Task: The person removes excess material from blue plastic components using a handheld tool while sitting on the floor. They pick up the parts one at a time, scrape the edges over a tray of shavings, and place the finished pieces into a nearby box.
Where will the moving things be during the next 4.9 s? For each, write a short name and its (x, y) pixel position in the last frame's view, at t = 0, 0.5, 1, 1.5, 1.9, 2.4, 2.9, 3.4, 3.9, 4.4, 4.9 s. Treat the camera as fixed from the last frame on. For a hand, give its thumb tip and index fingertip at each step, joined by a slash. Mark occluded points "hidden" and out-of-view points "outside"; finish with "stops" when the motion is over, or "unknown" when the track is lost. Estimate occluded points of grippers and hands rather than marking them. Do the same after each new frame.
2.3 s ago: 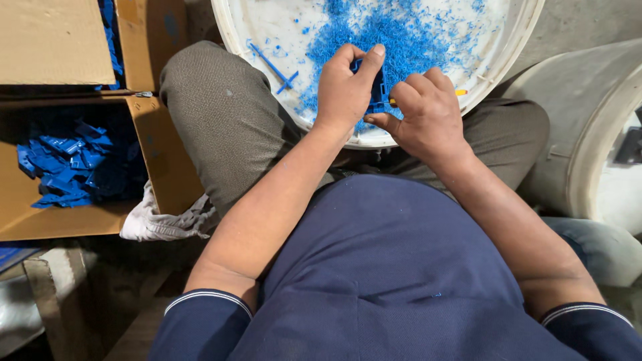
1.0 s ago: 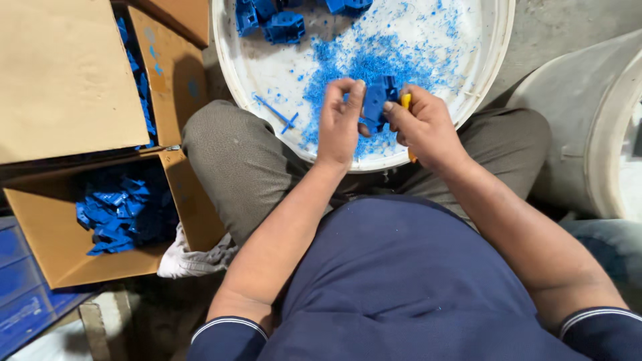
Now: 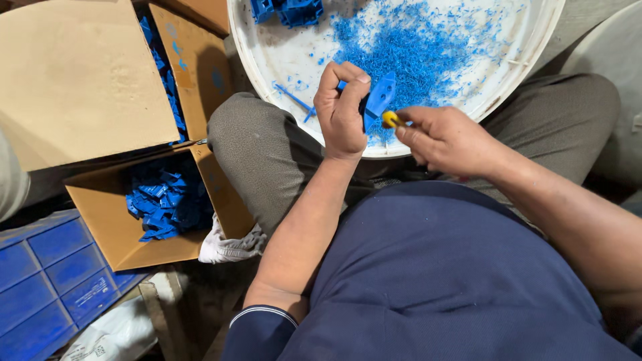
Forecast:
yellow utility knife: (393, 120) (399, 117) (398, 110) (395, 116) (394, 109) (390, 115) (388, 126) (400, 106) (384, 123) (385, 127) (392, 121)
right hand: (398, 132)/(392, 131) (402, 130)/(400, 116) (402, 123)/(404, 114) (398, 128)/(400, 118) (397, 122)/(401, 113) (397, 128)/(398, 114) (393, 138)/(390, 120) (400, 120)/(398, 111) (388, 136)/(396, 137) (390, 139)/(392, 130) (393, 137)/(403, 131)

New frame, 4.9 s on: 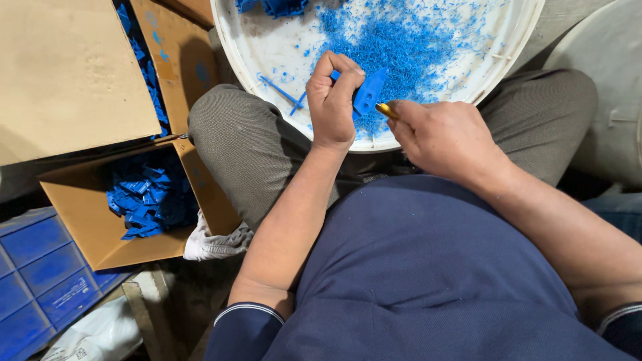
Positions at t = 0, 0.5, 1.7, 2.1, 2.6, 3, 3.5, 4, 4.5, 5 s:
yellow utility knife: (387, 110) (453, 155) (484, 81) (434, 109) (389, 143) (382, 135) (385, 122) (388, 119) (389, 120) (400, 120)
blue plastic housing: (367, 92) (421, 130) (416, 99) (371, 102) (361, 135) (360, 127) (359, 117) (364, 117) (366, 117) (361, 115)
left hand: (356, 72)/(351, 80) (412, 103)/(405, 106) (428, 132)/(410, 78) (399, 142)/(381, 95) (378, 165)/(374, 119) (382, 158)/(373, 112) (395, 140)/(374, 105) (401, 139)/(375, 104) (405, 135)/(374, 100) (398, 137)/(373, 101)
right hand: (387, 126)/(398, 121) (443, 160)/(450, 153) (475, 97)/(460, 82) (447, 119)/(440, 110) (397, 150)/(394, 134) (391, 141)/(391, 128) (402, 129)/(392, 115) (401, 132)/(393, 116) (403, 131)/(394, 114) (406, 124)/(403, 119)

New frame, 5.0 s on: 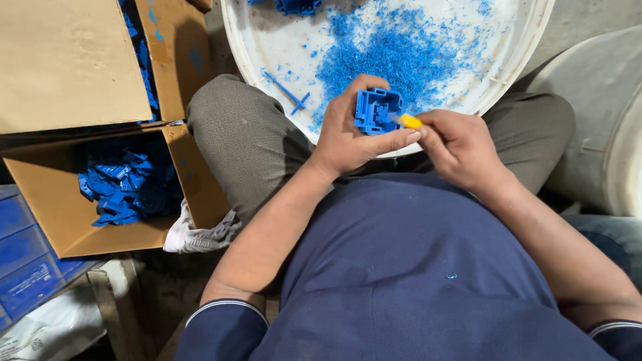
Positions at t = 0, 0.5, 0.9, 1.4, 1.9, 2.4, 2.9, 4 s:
left hand: (413, 137)/(391, 99) (409, 142)/(394, 104) (410, 141)/(393, 103) (414, 137)/(392, 101) (410, 141)/(393, 105) (408, 141)/(392, 106) (407, 143)/(395, 107) (398, 138)/(392, 102)
right hand: (417, 127)/(413, 122) (409, 134)/(409, 123) (410, 134)/(411, 122) (408, 136)/(408, 122) (408, 135)/(408, 123) (407, 136)/(407, 122) (407, 136)/(408, 125) (413, 129)/(415, 129)

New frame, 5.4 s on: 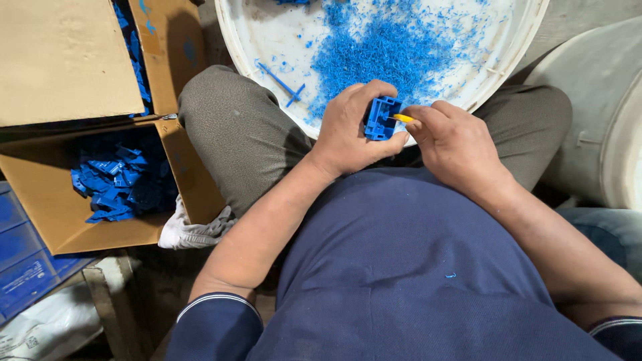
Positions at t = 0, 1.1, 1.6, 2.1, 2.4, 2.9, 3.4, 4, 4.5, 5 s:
yellow utility knife: (405, 118) (404, 116) (399, 121) (410, 115) (415, 115) (407, 120) (406, 119) (405, 121) (397, 132) (404, 129)
left hand: (406, 136)/(394, 96) (422, 137)/(396, 95) (419, 131)/(397, 99) (418, 131)/(396, 97) (413, 138)/(395, 98) (409, 138)/(396, 99) (409, 136)/(394, 98) (409, 137)/(397, 98) (394, 144)/(399, 107) (392, 144)/(394, 104)
right hand: (409, 125)/(408, 113) (413, 119)/(414, 125) (411, 125)/(410, 132) (415, 121)/(410, 110) (414, 121)/(414, 109) (411, 126)/(412, 112) (410, 125)/(411, 111) (410, 128)/(409, 123) (402, 135)/(407, 140) (405, 138)/(406, 121)

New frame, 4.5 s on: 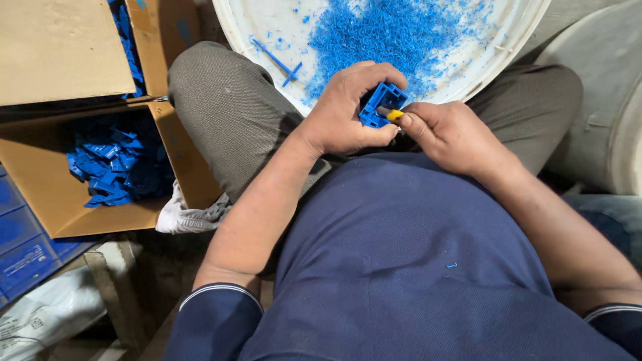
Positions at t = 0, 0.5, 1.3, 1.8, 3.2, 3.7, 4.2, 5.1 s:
yellow utility knife: (396, 116) (404, 113) (406, 108) (401, 117) (447, 91) (452, 76) (427, 72) (384, 116)
blue plastic housing: (382, 105) (377, 101) (380, 98) (383, 108) (411, 99) (399, 93) (360, 82) (361, 84)
left hand: (393, 128)/(398, 88) (390, 128)/(393, 86) (403, 125)/(398, 79) (398, 134)/(400, 91) (412, 124)/(406, 85) (416, 119)/(388, 51) (369, 84)/(362, 61) (365, 87)/(361, 63)
right hand: (401, 120)/(407, 126) (404, 123)/(406, 104) (410, 115)/(409, 102) (406, 122)/(408, 116) (424, 105)/(425, 96) (431, 90)/(422, 87) (430, 79)/(415, 68) (387, 116)/(385, 109)

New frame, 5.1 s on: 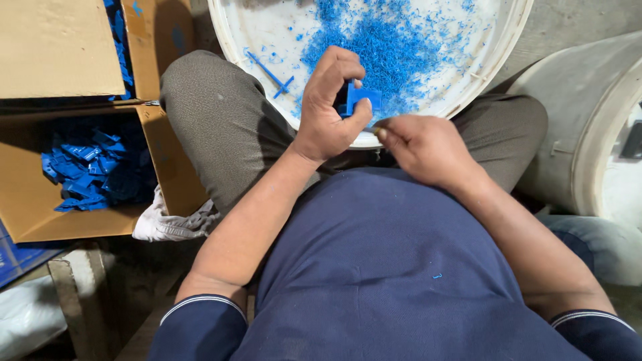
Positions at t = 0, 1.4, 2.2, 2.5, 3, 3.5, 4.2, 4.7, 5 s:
yellow utility knife: (379, 130) (398, 119) (410, 110) (407, 114) (455, 92) (450, 49) outside (468, 45) (436, 89)
blue plastic housing: (361, 99) (365, 129) (368, 127) (362, 128) hidden hidden hidden hidden hidden
blue plastic housing: hidden hidden hidden hidden hidden outside outside (402, 2) (387, 42)
left hand: (364, 102)/(364, 80) (372, 97)/(375, 98) (370, 89)/(374, 93) (363, 85)/(370, 93) (76, 156)/(16, 143) (389, 37)/(378, 16) (390, 62)/(385, 38) (403, 67)/outside (397, 73)/(405, 45)
right hand: (382, 131)/(379, 124) (373, 129)/(400, 124) (380, 126)/(394, 109) (386, 120)/(382, 109) (436, 84)/(432, 78) (433, 49)/(431, 46) outside (453, 28)/(462, 7) (417, 76)/(425, 60)

